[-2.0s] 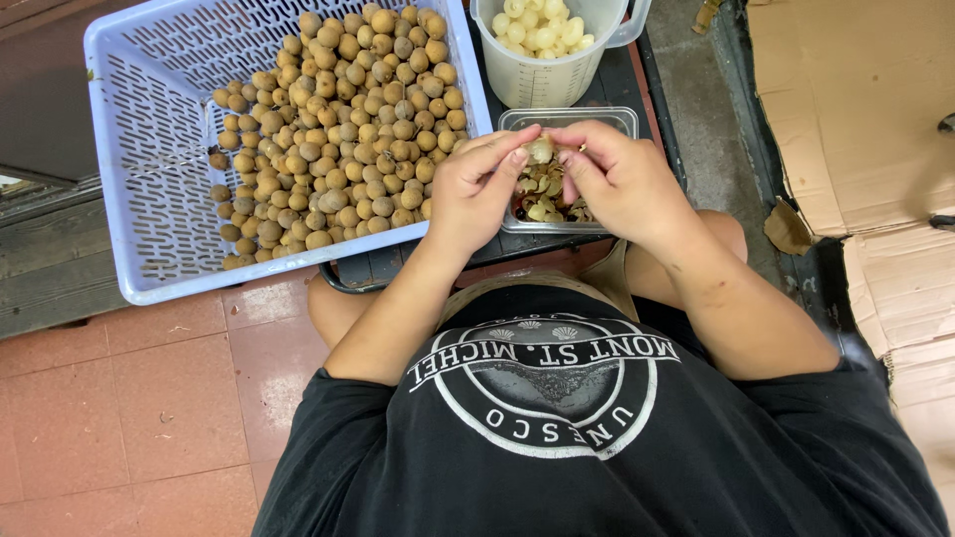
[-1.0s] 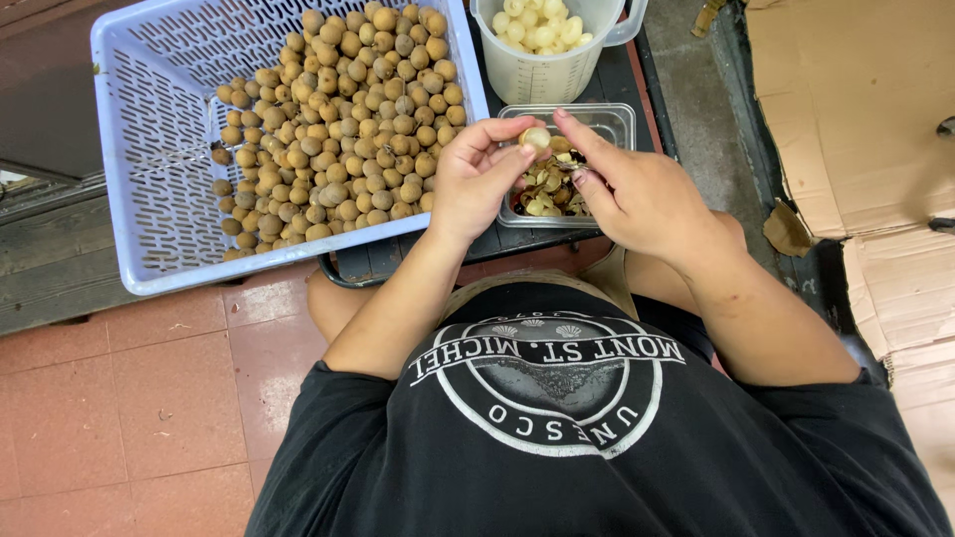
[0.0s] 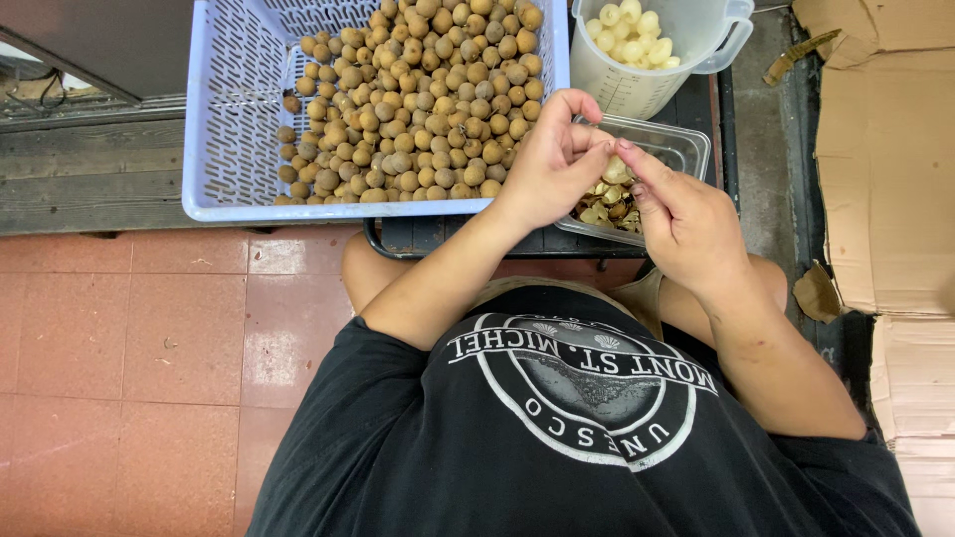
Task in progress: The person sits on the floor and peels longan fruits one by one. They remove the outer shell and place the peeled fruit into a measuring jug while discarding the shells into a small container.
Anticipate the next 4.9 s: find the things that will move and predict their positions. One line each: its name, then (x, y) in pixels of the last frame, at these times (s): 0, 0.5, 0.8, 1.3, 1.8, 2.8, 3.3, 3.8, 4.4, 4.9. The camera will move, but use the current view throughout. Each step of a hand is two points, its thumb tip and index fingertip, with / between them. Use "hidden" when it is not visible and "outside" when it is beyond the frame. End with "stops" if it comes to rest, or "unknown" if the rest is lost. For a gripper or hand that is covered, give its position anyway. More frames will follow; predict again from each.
longan fruit: (616, 169) (625, 173) (612, 170) (649, 147) hidden hidden hidden hidden hidden hidden
longan fruit: hidden hidden hidden hidden hidden (588, 151) (605, 164) (613, 157) (603, 159) (613, 153)
left hand: (609, 148)/(599, 119) (610, 161)/(609, 124) (608, 151)/(607, 121) (601, 150)/(624, 149) (486, 15)/(483, 6) (580, 152)/(603, 128) (595, 159)/(610, 150) (604, 156)/(617, 157) (591, 168)/(606, 139) (608, 171)/(616, 135)
right hand: (636, 191)/(622, 145) (639, 187)/(631, 139) (632, 188)/(616, 148) (669, 154)/(665, 124) (694, 45)/(693, 11) (632, 195)/(607, 133) (639, 195)/(613, 139) (632, 179)/(620, 142) (644, 192)/(643, 177) (637, 179)/(632, 166)

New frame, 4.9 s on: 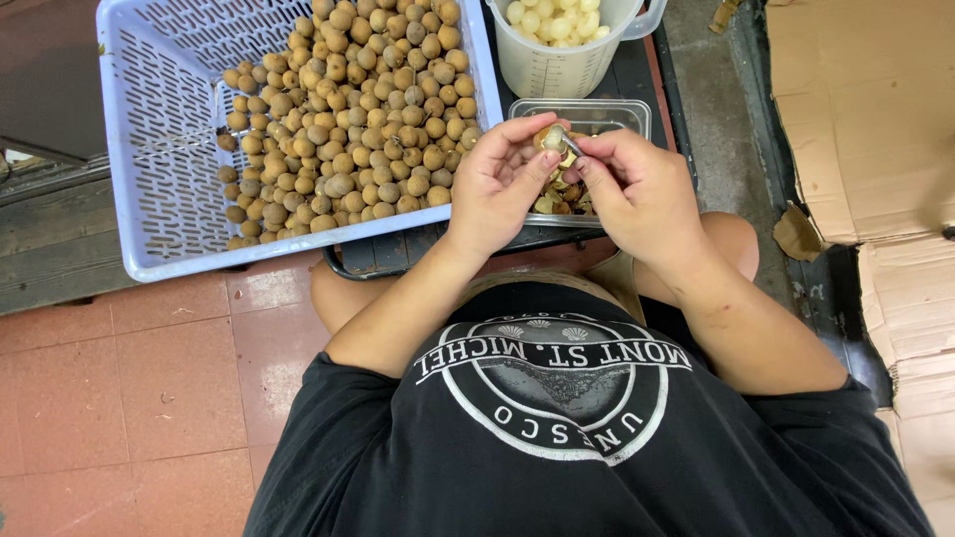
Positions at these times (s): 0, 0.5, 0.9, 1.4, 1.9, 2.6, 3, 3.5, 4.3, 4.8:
longan fruit: (552, 139) (552, 165) (562, 150) (564, 173) (541, 149) (542, 143) (543, 144) (542, 145) (553, 151) (535, 127)
small metal pitting tool: (571, 148) (568, 172) (579, 157) (575, 178) (562, 153) (563, 159) (569, 167) (575, 174) hidden hidden
left hand: (551, 158)/(552, 120) (550, 131)/(559, 164) (558, 154)/(565, 135) (560, 148)/(545, 180) (530, 121)/(540, 161) (535, 160)/(544, 111) (532, 158)/(547, 115) (534, 151)/(544, 118) (539, 155)/(550, 135) (520, 132)/(527, 106)
right hand: (580, 162)/(573, 148) (576, 184)/(586, 179) (582, 171)/(597, 165) (581, 188)/(587, 183) (572, 159)/(564, 184) (575, 170)/(548, 131) (578, 161)/(550, 132) (585, 182)/(572, 158) (582, 165)/(561, 133) (579, 179)/(566, 159)

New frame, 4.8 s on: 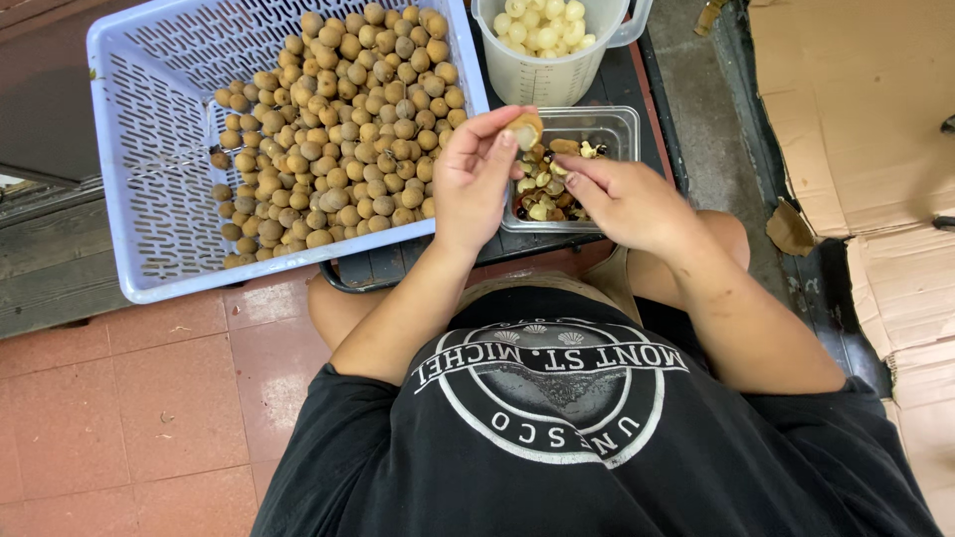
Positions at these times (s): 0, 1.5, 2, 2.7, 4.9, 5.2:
small metal pitting tool: hidden (570, 159) (564, 157) hidden (595, 165) (590, 161)
left hand: (509, 136)/(516, 110) (528, 151)/(528, 135) (517, 143)/(524, 127) (534, 147)/(533, 118) unknown
right hand: (570, 181)/(556, 161) (584, 170)/(555, 136) (570, 169)/(551, 144) (569, 179)/(554, 123) (604, 183)/(601, 150) (609, 185)/(590, 155)

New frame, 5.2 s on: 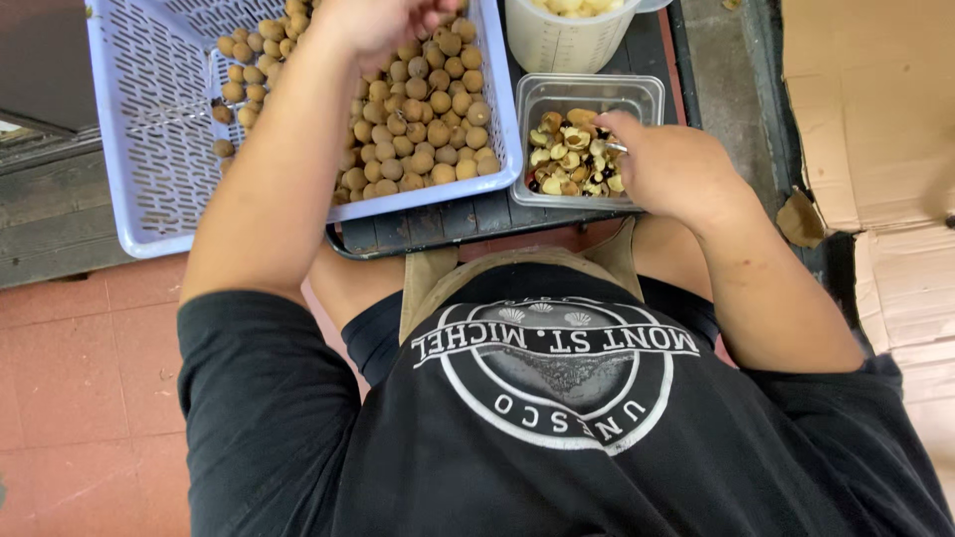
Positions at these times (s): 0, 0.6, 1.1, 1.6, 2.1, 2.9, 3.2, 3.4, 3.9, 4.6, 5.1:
longan fruit: hidden (592, 233) (595, 195) (597, 157) (585, 162) (582, 156) (584, 153) (585, 151) (583, 185) (564, 133) (568, 128)
small metal pitting tool: (615, 146) (659, 153) (647, 169) (645, 164) (618, 182) (624, 160) (625, 153) (627, 149) (619, 147) (591, 148) (588, 137)
left hand: outside/(458, 5) (585, 246)/(616, 211) (584, 203)/(612, 155) (593, 175)/(607, 134) (573, 155)/(593, 140) (577, 144)/(591, 144) (595, 183)/(596, 215) (582, 164)/(596, 160) (571, 153)/(592, 193) (542, 131)/(570, 109) (560, 139)/(567, 106)
right hand: (632, 172)/(615, 140) (676, 172)/(675, 155) (661, 183)/(662, 171) (651, 172)/(643, 157) (627, 191)/(592, 138) (605, 169)/(592, 138) (640, 128)/(625, 102) (634, 161)/(625, 127) (602, 157)/(589, 149) (611, 164)/(603, 149) (601, 147)/(593, 138)

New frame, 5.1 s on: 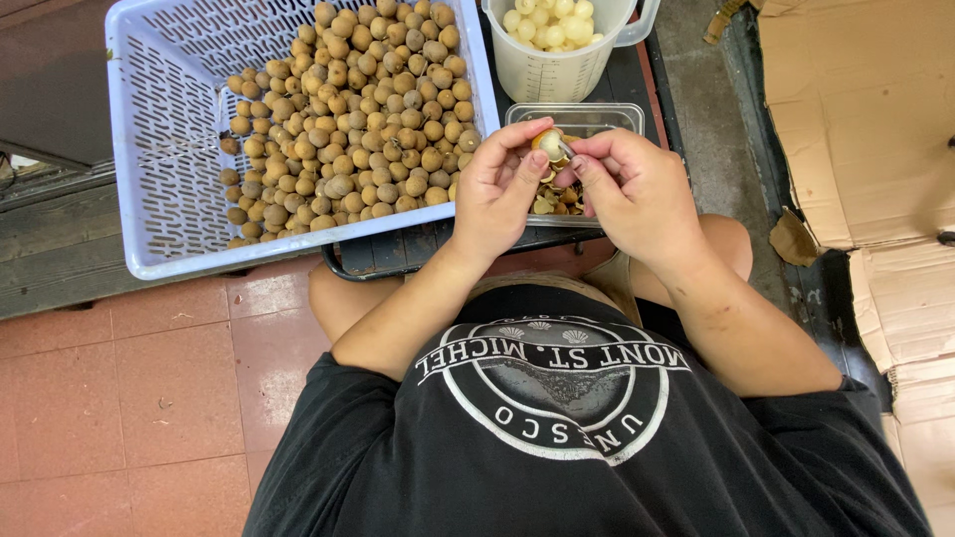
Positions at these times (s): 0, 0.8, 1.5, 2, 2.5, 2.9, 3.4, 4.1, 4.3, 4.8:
longan fruit: (548, 145) (554, 159) (546, 159) (552, 179) (543, 141) (541, 134) (548, 150) (576, 133) (567, 141) (567, 142)
small metal pitting tool: (567, 152) (575, 163) (564, 165) (569, 182) (573, 156) (577, 152) (572, 161) (594, 149) (585, 159) (587, 158)
left hand: (541, 155)/(545, 124) (549, 129)/(554, 137) (559, 162)/(550, 150) (547, 145)/(550, 181) (539, 131)/(533, 141) (538, 150)/(546, 112) (541, 158)/(552, 131) (554, 150)/(556, 124) (566, 144)/(574, 116) (564, 157)/(573, 117)
right hand: (580, 161)/(572, 153) (579, 174)/(591, 162) (578, 176)/(587, 166) (579, 187)/(569, 197) (583, 163)/(579, 191) (594, 167)/(581, 136) (585, 171)/(564, 139) (599, 158)/(584, 135) (591, 164)/(582, 129) (597, 169)/(571, 126)

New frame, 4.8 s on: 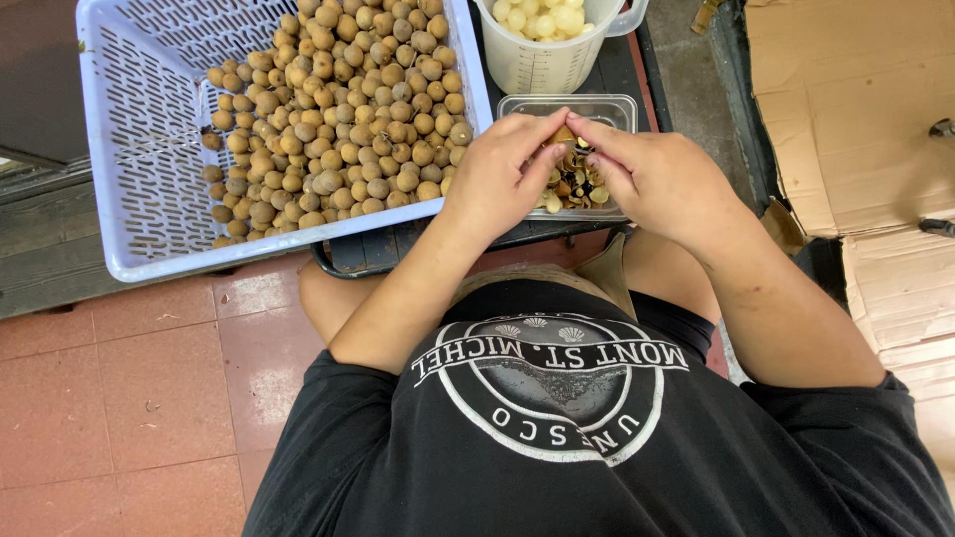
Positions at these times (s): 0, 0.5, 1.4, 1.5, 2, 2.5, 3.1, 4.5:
longan fruit: (563, 134) (568, 135) (551, 113) (554, 119) (551, 151) (545, 146) (591, 104) hidden
small metal pitting tool: (583, 151) (581, 147) hidden hidden hidden hidden (605, 135) (573, 184)
left hand: (560, 150)/(569, 109) (560, 139)/(568, 113) (535, 121)/(544, 94) (541, 125)/(548, 101) (540, 136)/(548, 133) (530, 121)/(549, 121) (531, 128)/(541, 104) outside
right hand: (593, 162)/(567, 118) (594, 153)/(576, 126) (593, 169)/(592, 126) (597, 167)/(596, 107) (575, 180)/(551, 126) (576, 172)/(548, 125) (607, 122)/(577, 91) (573, 190)/(559, 142)

